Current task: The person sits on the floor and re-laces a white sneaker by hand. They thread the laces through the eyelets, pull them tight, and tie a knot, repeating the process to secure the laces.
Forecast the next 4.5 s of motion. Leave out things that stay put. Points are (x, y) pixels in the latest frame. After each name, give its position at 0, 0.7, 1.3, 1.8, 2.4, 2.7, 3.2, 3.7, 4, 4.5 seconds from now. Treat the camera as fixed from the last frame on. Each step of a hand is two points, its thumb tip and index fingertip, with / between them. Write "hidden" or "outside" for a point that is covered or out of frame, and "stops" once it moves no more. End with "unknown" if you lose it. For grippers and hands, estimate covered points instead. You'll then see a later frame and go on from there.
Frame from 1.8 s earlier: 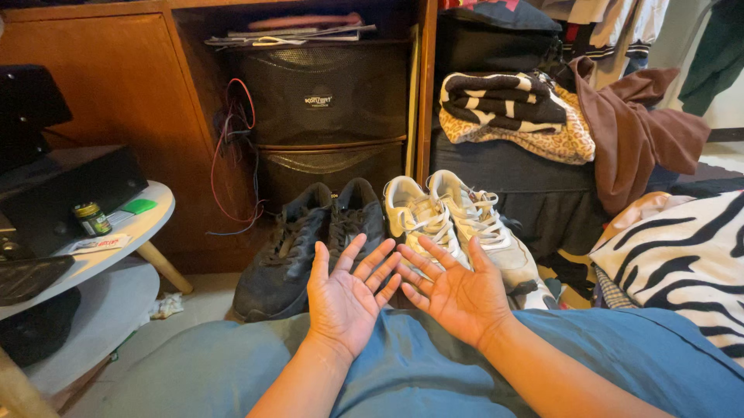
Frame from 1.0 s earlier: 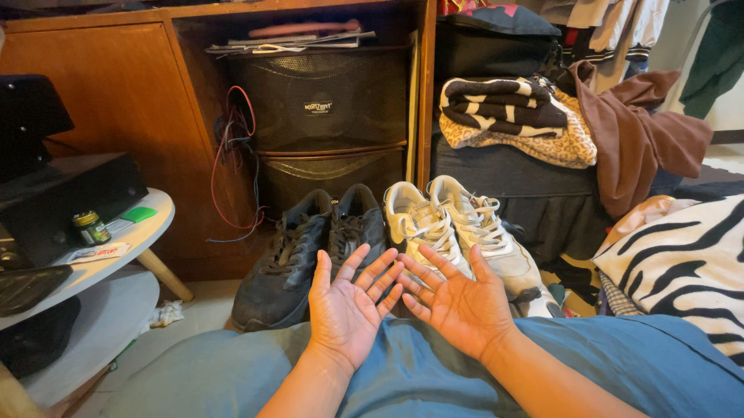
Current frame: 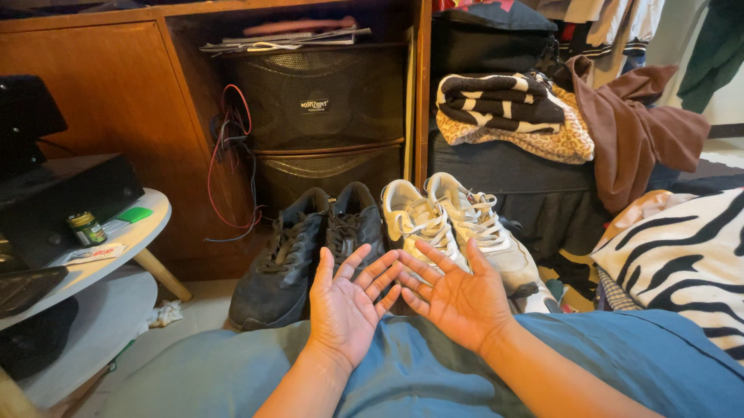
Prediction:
white shoelace: (428, 229) (428, 226) (428, 226) (429, 228) (414, 230) (409, 228) (421, 209) (423, 216) stops
left hand: (321, 248)/(370, 247) (343, 253)/(375, 255) (394, 251)/(393, 242) (417, 248)/(405, 226) (402, 227)/(405, 218) (396, 236)/(397, 227) (406, 213)/(396, 205) (403, 222)/(409, 221) (409, 224)/(418, 211) (410, 220)/(405, 224)
right hand: (473, 235)/(415, 239) (439, 213)/(431, 203) (443, 189)/(439, 189) (521, 194)/(515, 189) (415, 229)/(412, 219) (407, 243)/(413, 215) (410, 252)/(413, 231) (412, 261)/(409, 230) (411, 270)/(409, 235) (413, 273)/(415, 237)

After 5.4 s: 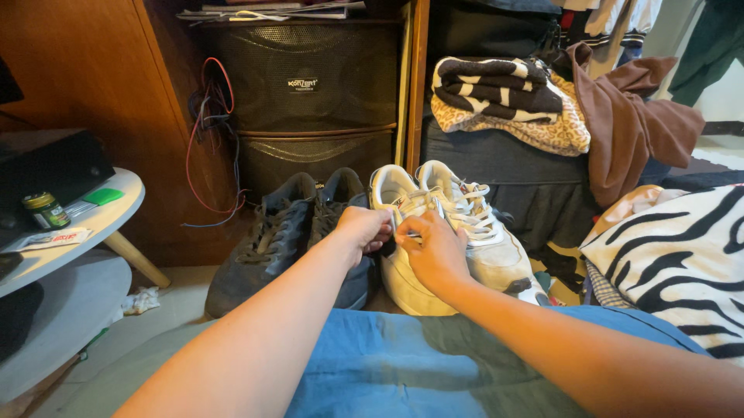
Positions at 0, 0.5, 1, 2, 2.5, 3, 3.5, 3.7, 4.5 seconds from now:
white shoelace: (406, 211) (404, 215) (400, 230) (406, 233) (407, 233) (405, 238) (403, 240) (398, 235) (399, 235)
left hand: (393, 210)/(393, 222) (391, 214)/(391, 219) (395, 218)/(392, 225) (408, 253)/(406, 254) (402, 222)/(402, 238) (392, 215)/(394, 224) (395, 224)/(393, 223) (391, 223)/(390, 224) (391, 224)/(387, 226)
right hand: (402, 241)/(403, 239) (398, 242)/(399, 237) (398, 250)/(396, 212) (401, 252)/(397, 214) (408, 244)/(398, 231) (394, 243)/(390, 240) (391, 244)/(391, 240) (410, 244)/(403, 227) (399, 233)/(394, 216)

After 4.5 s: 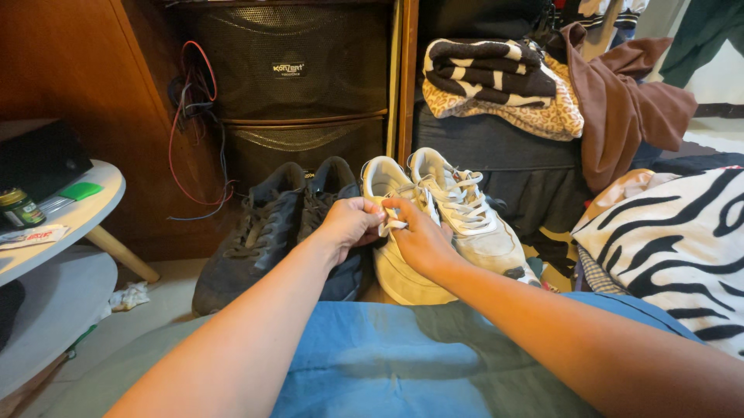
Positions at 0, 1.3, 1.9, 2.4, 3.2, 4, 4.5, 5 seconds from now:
white sneaker: (410, 235) (417, 240) (417, 241) (416, 242) (415, 237) (416, 239) (418, 245) (420, 246)
white shoelace: (392, 224) (391, 248) (393, 246) (387, 234) (389, 246) (390, 246) (395, 244) (397, 246)
left hand: (384, 213)/(380, 215) (375, 220)/(371, 220) (378, 222)/(374, 225) (359, 219)/(363, 203) (365, 211)/(369, 216) (367, 209)/(372, 214) (368, 217)/(375, 220) (371, 219)/(378, 220)
right hand: (392, 223)/(386, 205) (393, 207)/(389, 201) (386, 201)/(386, 203) (386, 199)/(386, 200) (375, 209)/(377, 210) (370, 205)/(373, 205) (378, 210)/(381, 210) (377, 210)/(377, 206)

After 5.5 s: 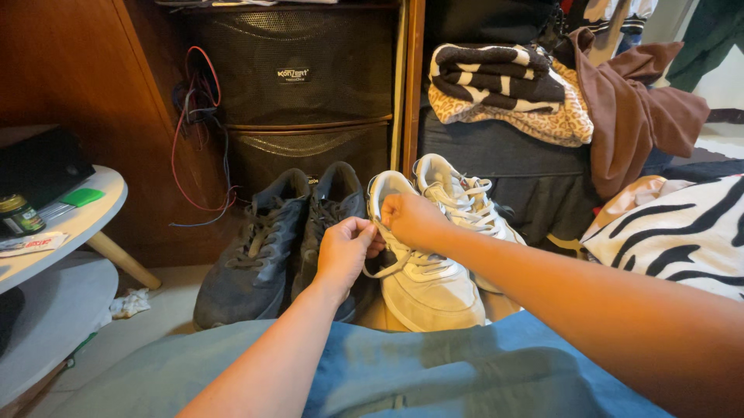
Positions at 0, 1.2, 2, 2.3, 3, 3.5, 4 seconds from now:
right hand: (386, 221)/(389, 224) (378, 215)/(384, 221) (380, 225)/(385, 219) (381, 229)/(382, 220) (385, 228)/(385, 219) (382, 198)/(372, 203) (483, 123)/(480, 125)

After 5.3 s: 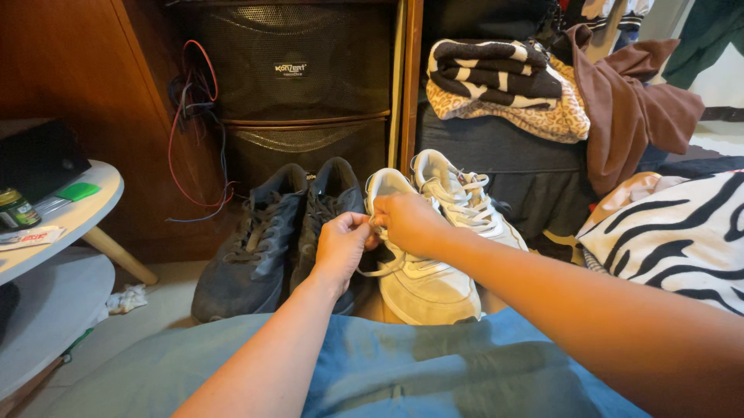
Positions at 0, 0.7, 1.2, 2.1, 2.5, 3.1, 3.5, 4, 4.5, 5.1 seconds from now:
right hand: (376, 221)/(382, 221) (378, 229)/(377, 219) (378, 217)/(382, 225) (376, 214)/(378, 226) (380, 214)/(380, 222) (383, 212)/(381, 216) (382, 217)/(382, 224) (381, 216)/(380, 222) (378, 217)/(385, 223) (428, 205)/(423, 198)

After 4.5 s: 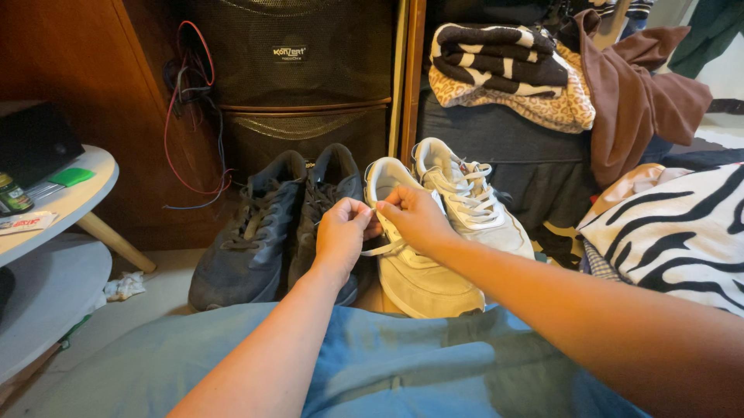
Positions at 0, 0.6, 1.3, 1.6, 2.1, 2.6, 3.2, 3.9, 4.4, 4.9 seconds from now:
white shoelace: (394, 244) (406, 236) (427, 217) (431, 217) (431, 217) (433, 221) stops
left hand: (367, 210)/(371, 215) (368, 213)/(370, 220) (422, 251)/(413, 216) (440, 267)/(429, 234) (441, 269)/(422, 218) (441, 276)/(417, 210) (442, 276)/(414, 210) (440, 273)/(424, 223) (443, 274)/(425, 221) (442, 281)/(424, 226)
right hand: (378, 206)/(385, 212) (430, 195)/(425, 188) (436, 195)/(442, 202) (435, 193)/(443, 199) (437, 194)/(443, 201) (443, 199)/(446, 203) (452, 224)/(445, 226) (456, 212)/(449, 217) (438, 201)/(443, 213) (447, 215)/(451, 227)

